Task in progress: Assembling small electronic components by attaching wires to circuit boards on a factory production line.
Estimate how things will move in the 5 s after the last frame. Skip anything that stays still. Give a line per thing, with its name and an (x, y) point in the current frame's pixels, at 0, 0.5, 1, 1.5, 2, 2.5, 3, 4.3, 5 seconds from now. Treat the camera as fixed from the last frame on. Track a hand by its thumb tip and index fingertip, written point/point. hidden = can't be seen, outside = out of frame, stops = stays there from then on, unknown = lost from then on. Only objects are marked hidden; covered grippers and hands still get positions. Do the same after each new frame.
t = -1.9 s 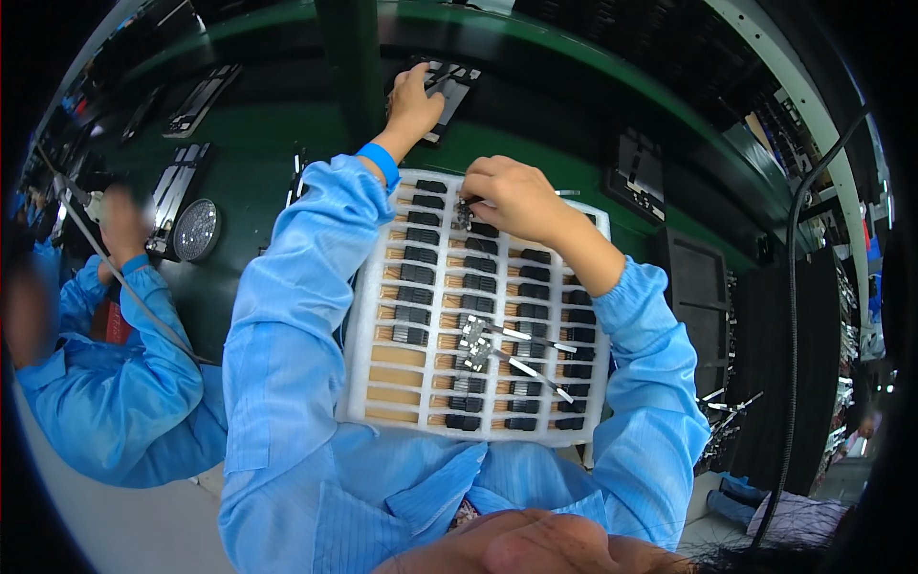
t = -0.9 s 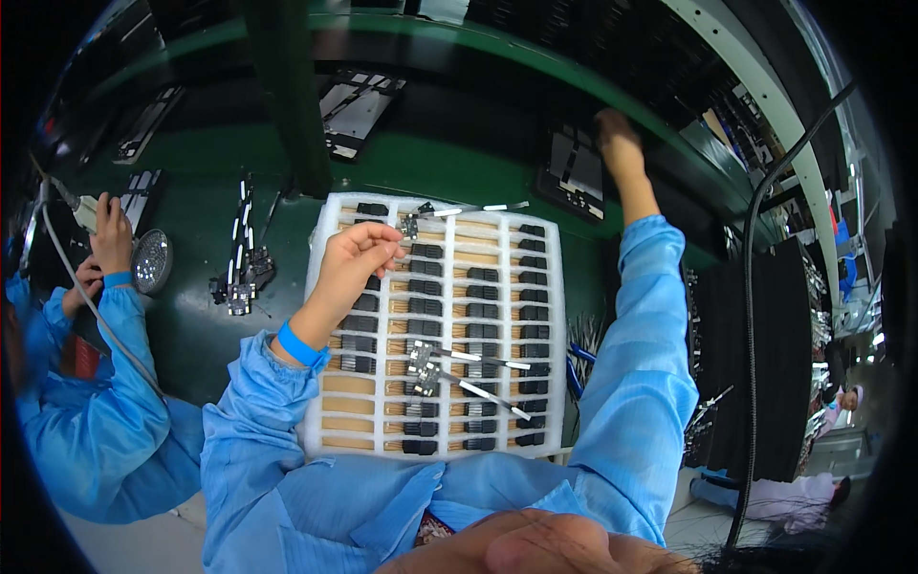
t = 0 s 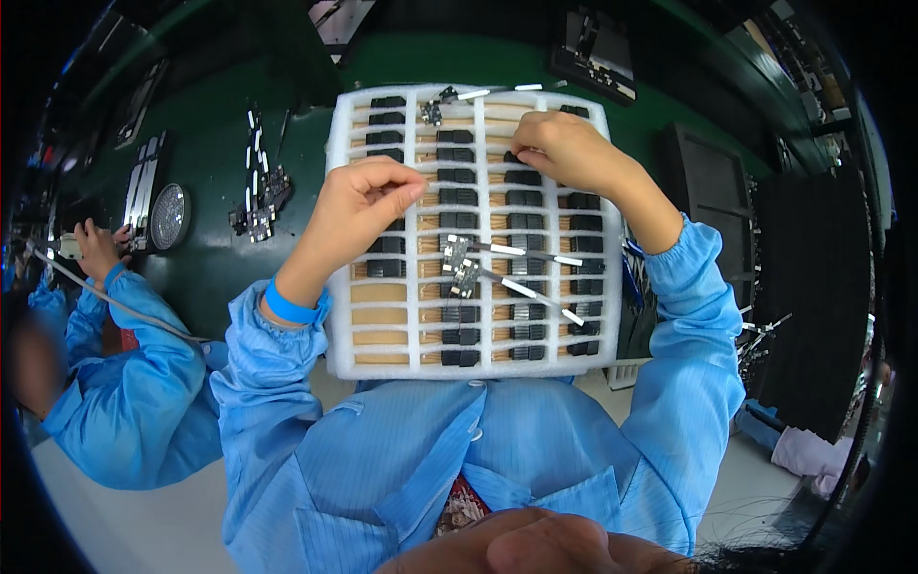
small circuit board with flex cable: (456, 248) (454, 246) (456, 248) (464, 243) (469, 227) (464, 222) (463, 226) (465, 230) (469, 234)
small black component with wires: hidden hidden hidden (512, 158) (533, 145) (534, 202) (516, 218) stops
left hand: (417, 191)/(422, 185) (452, 258)/(456, 232) (457, 267)/(447, 240) (466, 257)/(452, 240) (474, 236)/(482, 221) (471, 235)/(486, 224) (469, 239)/(482, 223) (473, 241)/(477, 240) (474, 247)/(482, 240)
right hand: (526, 152)/(521, 147) (523, 155)/(520, 148) (531, 154)/(519, 152) (520, 160)/(521, 150) (527, 154)/(528, 144) (513, 207)/(508, 199) (500, 223)/(500, 215) (495, 234)/(500, 240) (496, 237)/(500, 242)

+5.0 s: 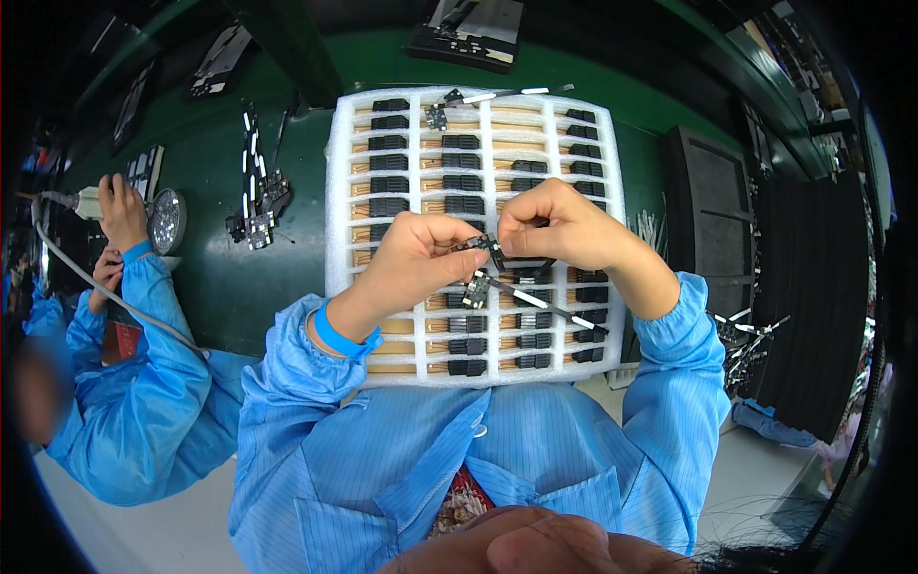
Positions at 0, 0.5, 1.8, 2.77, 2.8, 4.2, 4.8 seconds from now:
small circuit board with flex cable: (478, 244) (475, 240) (488, 234) (437, 113) (436, 115) (433, 152) (433, 152)
small circuit board with flex cable: (476, 288) (476, 288) (476, 288) (476, 288) (476, 288) (481, 287) (501, 301)
left hand: (483, 257)/(490, 249) (480, 253)/(485, 253) (465, 243)/(467, 247) (441, 127)/(434, 103) (438, 128)/(431, 104) (476, 301)/(483, 271) (509, 312)/(513, 293)
right hand: (505, 247)/(509, 252) (503, 247)/(505, 250) (496, 248)/(503, 246) (539, 107)/(535, 96) (541, 114)/(537, 103) (535, 165)/(529, 158) (527, 162)/(530, 156)

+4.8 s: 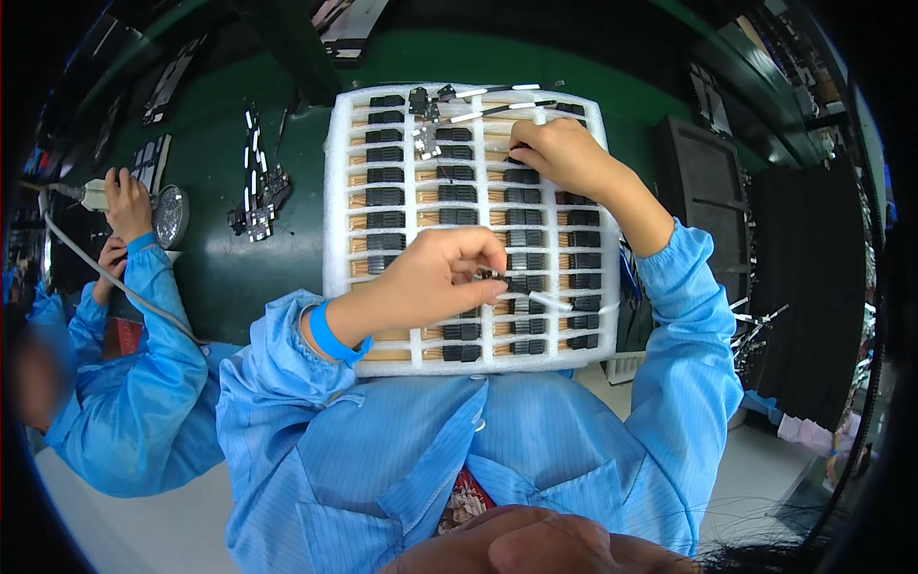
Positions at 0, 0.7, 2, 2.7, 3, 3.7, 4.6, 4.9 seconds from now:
small circuit board with flex cable: (491, 277) (480, 218) (479, 222) stops
small black component with wires: (521, 146) (532, 204) hidden hidden hidden hidden hidden hidden
left hand: (500, 293)/(505, 274) (478, 226)/(492, 228) (477, 231)/(489, 236) (476, 231)/(487, 239) (479, 236)/(488, 241) (479, 236)/(489, 240) (481, 239)/(489, 239) (484, 243)/(492, 240)
right hand: (519, 153)/(521, 148) (508, 214)/(508, 213) (507, 228)/(506, 215) (518, 232)/(509, 220) (520, 236)/(510, 222) (518, 237)/(510, 221) (513, 236)/(511, 227) (511, 232)/(513, 223)

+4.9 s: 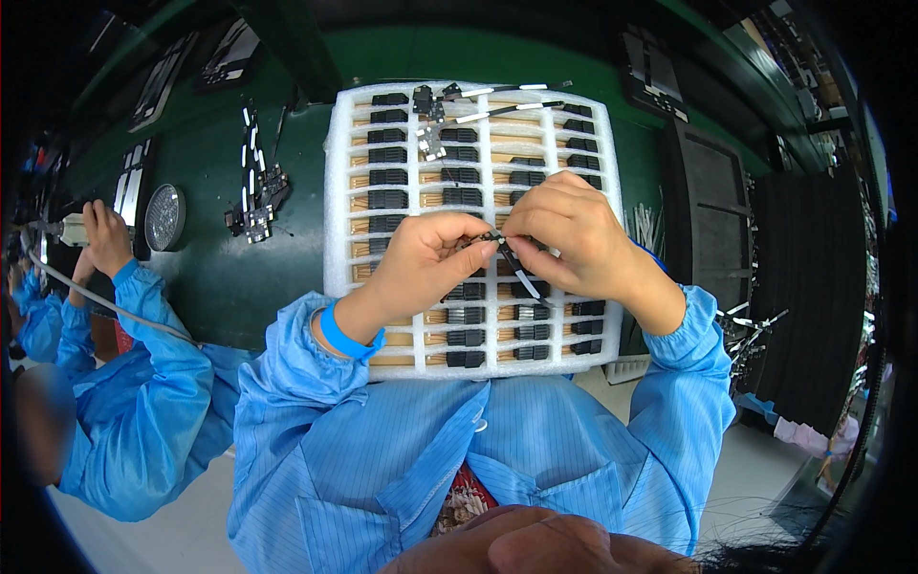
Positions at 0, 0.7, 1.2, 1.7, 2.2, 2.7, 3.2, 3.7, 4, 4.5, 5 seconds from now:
small circuit board with flex cable: (489, 237) (492, 239) (519, 233) outside hidden hidden hidden hidden hidden hidden (532, 30)
blue-handled cutters: (646, 256) (646, 256) (646, 256) (646, 256) (646, 256) (638, 260) (651, 257) (708, 321) (746, 328) (751, 385) (634, 507)
panel of circuit boards with flex cables: hidden hidden hidden hidden hidden hidden hidden hidden (746, 306) (765, 276) (612, 235)
left hand: (491, 251)/(499, 247) (491, 246)/(492, 237) (500, 253)/(499, 235) (489, 251)/(494, 239) (484, 252)/(490, 242) (509, 308)/(518, 298) (506, 302)/(514, 290) (504, 296)/(512, 284) (501, 278)/(505, 270) (524, 313)/(535, 301) (543, 291)/(560, 233)
right hand: (519, 240)/(522, 232) (518, 241)/(516, 237) (540, 217)/(538, 208) outside (682, 97)/(682, 84) (640, 274)/(654, 240) (650, 258)/(661, 235) (708, 330)/(715, 303) (749, 326)/(759, 299) (749, 294)/(771, 296) (684, 258)/(693, 217)

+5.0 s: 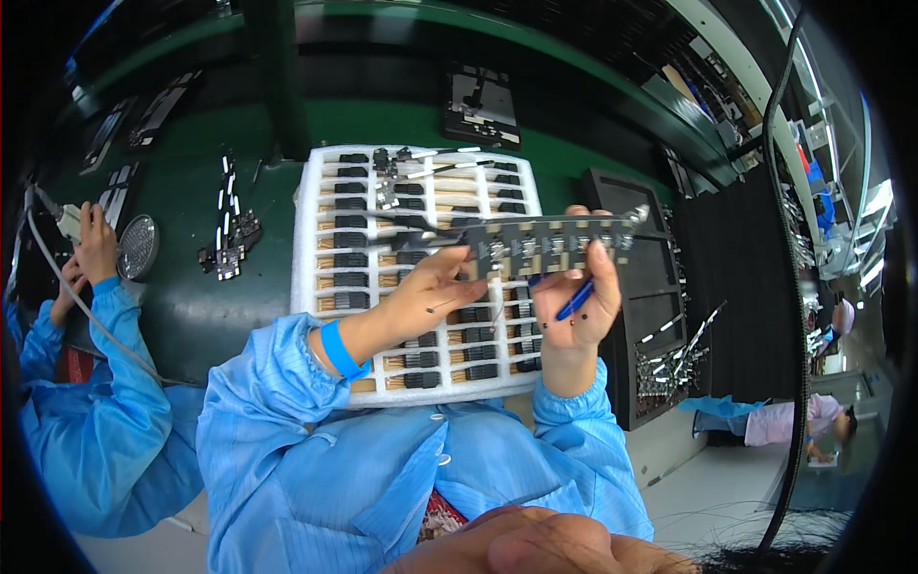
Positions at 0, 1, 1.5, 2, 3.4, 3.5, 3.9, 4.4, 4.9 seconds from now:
blue-handled cutters: (578, 291) (715, 274) (551, 151) (482, 271) (446, 285) (443, 292) (435, 298) (469, 272) (467, 271)
panel of circuit boards with flex cables: (538, 244) (577, 301) (498, 216) (404, 200) (376, 199) (374, 199) (384, 208) (400, 215) (405, 219)
left hand: (487, 300)/(497, 257) (383, 214)/(429, 219) (457, 225)/(488, 250) (421, 220)/(417, 206) (367, 203)/(390, 226) (358, 203)/(382, 227) (366, 200)/(391, 249) (400, 228)/(416, 234) (407, 238)/(423, 239)
right hand: (597, 247)/(599, 215) (605, 312)/(614, 267) (542, 183)/(502, 135) (482, 301)/(464, 248) (449, 311)/(434, 271) (442, 316)/(423, 276) (444, 350)/(403, 326) (465, 301)/(448, 247) (457, 298)/(444, 251)

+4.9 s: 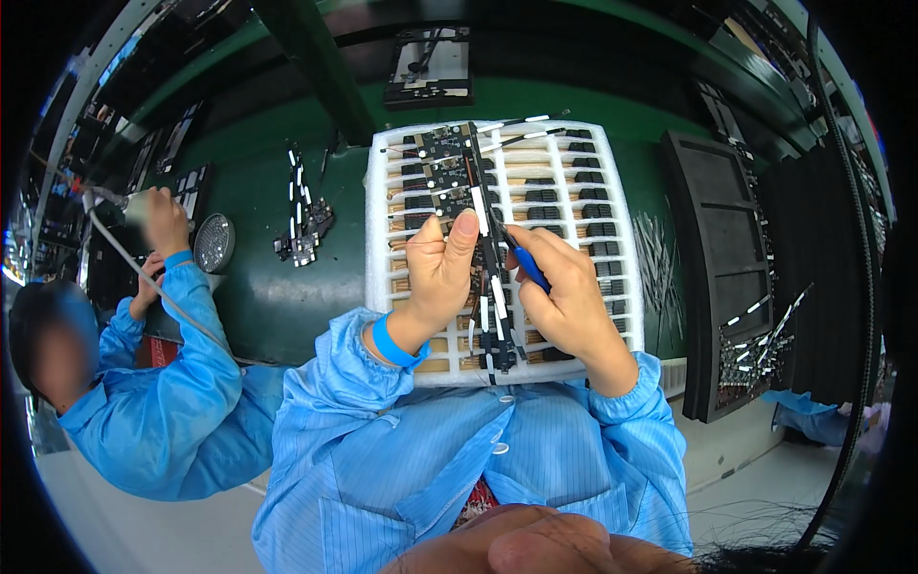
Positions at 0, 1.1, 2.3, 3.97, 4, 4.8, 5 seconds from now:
blue-handled cutters: (522, 258) (539, 245) (532, 251) (502, 263) (503, 263) (679, 251) (702, 236)
panel of circuit boards with flex cables: (465, 201) (476, 220) (463, 237) (465, 240) (466, 240) (397, 199) (419, 216)
left hand: (466, 221)/(487, 220) (464, 205)/(490, 221) (443, 198)/(465, 199) (445, 208)/(459, 210) (444, 208)/(458, 211) (373, 155)/(413, 178) (409, 157)/(438, 180)
right hand: (527, 279)/(511, 230) (545, 284)/(516, 264) (546, 273)/(528, 227) (516, 285)/(500, 276) (512, 289)/(499, 290) (682, 263)/(682, 253) (707, 249)/(708, 230)

